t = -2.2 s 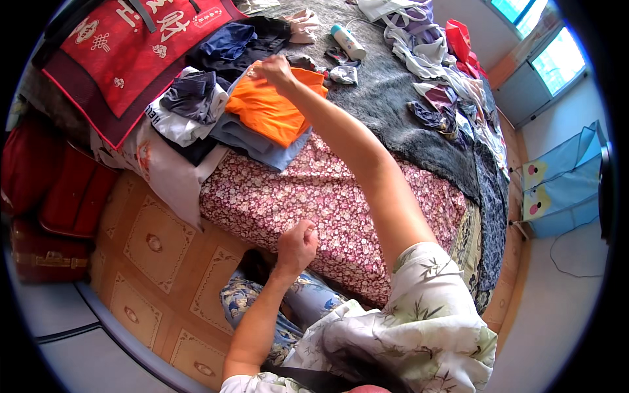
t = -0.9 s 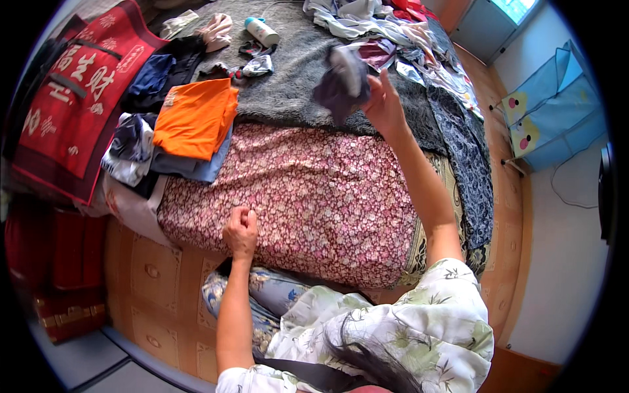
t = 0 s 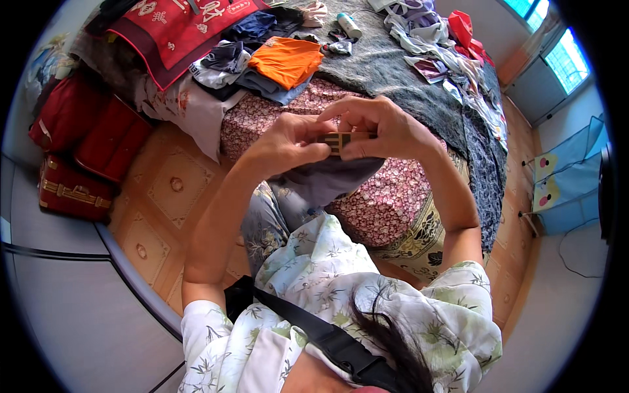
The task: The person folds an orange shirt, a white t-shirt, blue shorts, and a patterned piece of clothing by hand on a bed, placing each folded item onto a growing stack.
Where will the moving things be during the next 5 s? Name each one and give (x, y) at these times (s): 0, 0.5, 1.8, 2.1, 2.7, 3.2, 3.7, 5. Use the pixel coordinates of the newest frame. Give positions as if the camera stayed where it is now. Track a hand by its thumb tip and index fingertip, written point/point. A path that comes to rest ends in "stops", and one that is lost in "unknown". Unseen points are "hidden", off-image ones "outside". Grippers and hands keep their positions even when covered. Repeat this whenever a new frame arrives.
dark boxer shorts with yellow waistband: (332, 169) (294, 139) (271, 159) (272, 166) (294, 140) (306, 164) (301, 131) (384, 87)
left hand: (327, 151)/(339, 139) (223, 103)/(222, 100) (173, 188)/(174, 180) (150, 185)/(145, 196) (179, 156)/(178, 159) (204, 172)/(195, 175) (266, 108)/(261, 117) (355, 92)/(351, 57)
right hand: (347, 146)/(325, 123) (375, 126)/(377, 114) (387, 109)/(386, 94) (388, 103)/(385, 88) (421, 92)/(411, 82) (423, 91)/(414, 87) (332, 105)/(350, 105) (404, 62)/(400, 46)

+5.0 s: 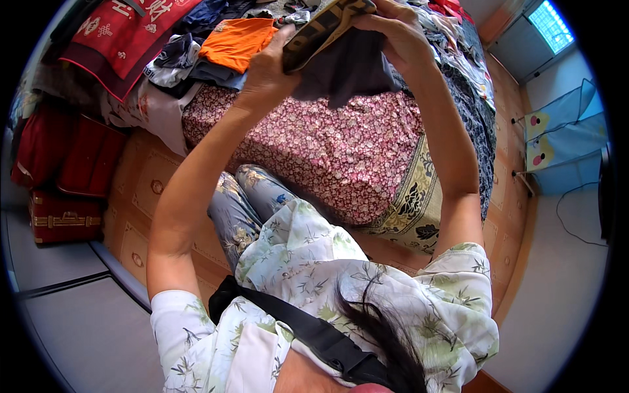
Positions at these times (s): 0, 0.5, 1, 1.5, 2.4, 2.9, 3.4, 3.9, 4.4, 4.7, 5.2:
dark boxer shorts with yellow waistband: (339, 54) (315, 43) (318, 134) (308, 114) outside (208, 14) stops
white shirt with blue and black print: (393, 4) (393, 4) (393, 4) (393, 4) (393, 4) (393, 4) (393, 4) (393, 4) (393, 4) (393, 4) (403, 18)
left hand: (304, 65)/(293, 27) (280, 48)/(281, 35) (295, 174)/(300, 166) (267, 131)/(260, 122) (252, 138)/(253, 143) (262, 144)/(261, 147) (245, 126)/(250, 135) (283, 136)/(281, 121) (357, 127)/(359, 104) stops
right hand: (356, 21)/(349, 5) (363, 37)/(358, 25) (356, 160)/(353, 158) (319, 129)/(317, 98) outside (204, 39)/(201, 34) (368, 110)/(370, 100) (404, 104)/(406, 96) (391, 39)/(404, 22) (393, 24)/(404, 7) (389, 29)/(397, 30)

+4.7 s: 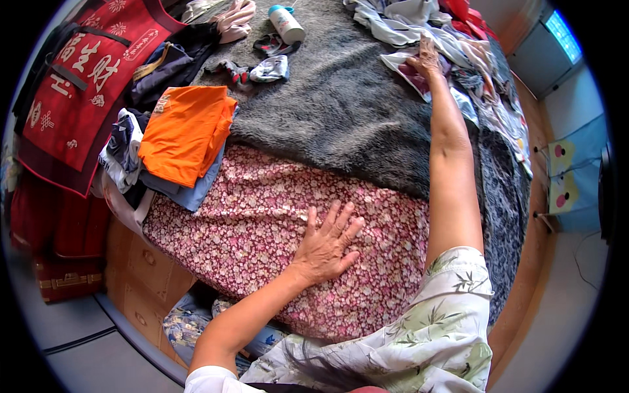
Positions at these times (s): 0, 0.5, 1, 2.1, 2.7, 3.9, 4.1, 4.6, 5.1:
white shirt with blue and black print: (408, 31) (419, 44) (318, 238) (297, 268) (310, 302) (303, 323) (359, 311) (406, 347) (164, 233)
left hand: (355, 255)/(361, 221) (354, 253)/(359, 218) (341, 270)/(356, 243) (236, 344)/(247, 329) (214, 341)/(223, 331) (244, 377)/(147, 346) (282, 385)/(198, 341) (177, 390)/(182, 362) unknown
right hand: (406, 56)/(421, 30) (403, 67)/(413, 67) (363, 338)/(355, 325) (275, 207)/(277, 194) (388, 301)/(400, 280) unknown

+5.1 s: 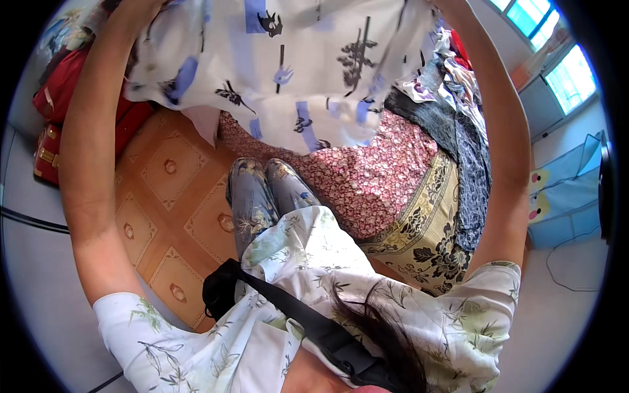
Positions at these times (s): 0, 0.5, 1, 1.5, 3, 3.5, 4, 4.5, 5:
white shirt with blue and black print: (290, 69) (251, 69) (298, 76) (324, 79) (327, 72) (380, 9) (336, 142) (331, 142) (315, 149)
left hand: outside outside outside outside outside outside (288, 208)/(291, 205) (273, 200)/(280, 196) (249, 199)/(257, 184)
right hand: outside outside outside outside (387, 33)/(383, 27) (446, 7)/(443, 2) (366, 206)/(359, 201) (363, 132)/(362, 134) (344, 95)/(349, 87)

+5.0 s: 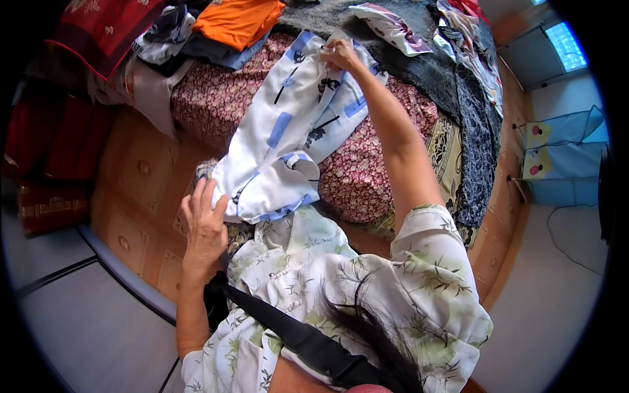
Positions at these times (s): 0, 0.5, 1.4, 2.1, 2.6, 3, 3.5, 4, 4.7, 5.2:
white shirt with blue and black print: (290, 133) (290, 124) (294, 115) (259, 107) (281, 120) (289, 116) (286, 115) (271, 114) stops
left hand: (220, 216)/(225, 199) (295, 165)/(302, 154) (268, 167)/(270, 161) (125, 115)/(125, 109) (216, 157)/(225, 141) (307, 196)/(301, 191) (226, 167)/(227, 170) (188, 177)/(192, 171) (253, 177)/(255, 169) (244, 134)/(249, 124)
right hand: (322, 55)/(327, 45) (341, 36)/(339, 36) (326, 57)/(334, 56) outside (328, 27)/(328, 21) (351, 74)/(346, 65) (344, 57)/(350, 60) (341, 58)/(350, 61) (347, 75)/(351, 77) (345, 78)/(350, 82)

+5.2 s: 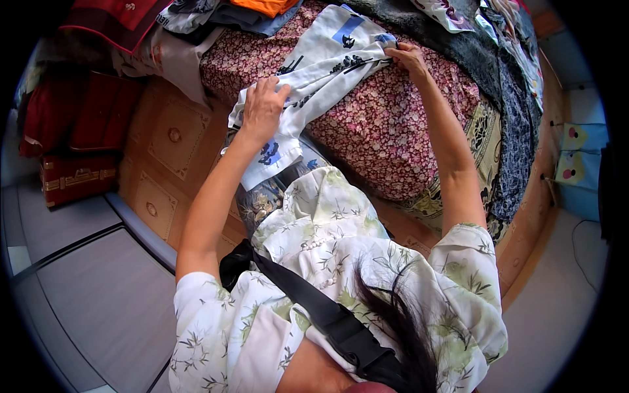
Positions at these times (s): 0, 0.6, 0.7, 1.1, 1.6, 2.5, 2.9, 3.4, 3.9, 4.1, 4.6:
white shirt with blue and black print: (313, 84) (308, 92) (306, 88) (322, 73) (317, 76) (334, 75) (413, 2) (401, 109) (399, 112) (399, 117) (408, 115)
left hand: (279, 100)/(285, 90) (303, 159)/(301, 156) (309, 162)/(305, 156) (267, 141)/(269, 133) (259, 150)/(261, 142) (199, 56)/(203, 44) (301, 24)/(316, 11) (338, 121)/(331, 111) (337, 138)/(338, 141) (337, 157)/(345, 161) (318, 125)/(320, 126)
right hand: (386, 50)/(391, 55) (386, 49)/(388, 53) (384, 49)/(388, 53) (382, 29)/(385, 33) (379, 60)/(382, 58) (498, 10)/outside (540, 55)/(544, 45) (466, 166)/(473, 155) (375, 155)/(359, 131) (375, 157)/(362, 145) (372, 93)/(374, 96)

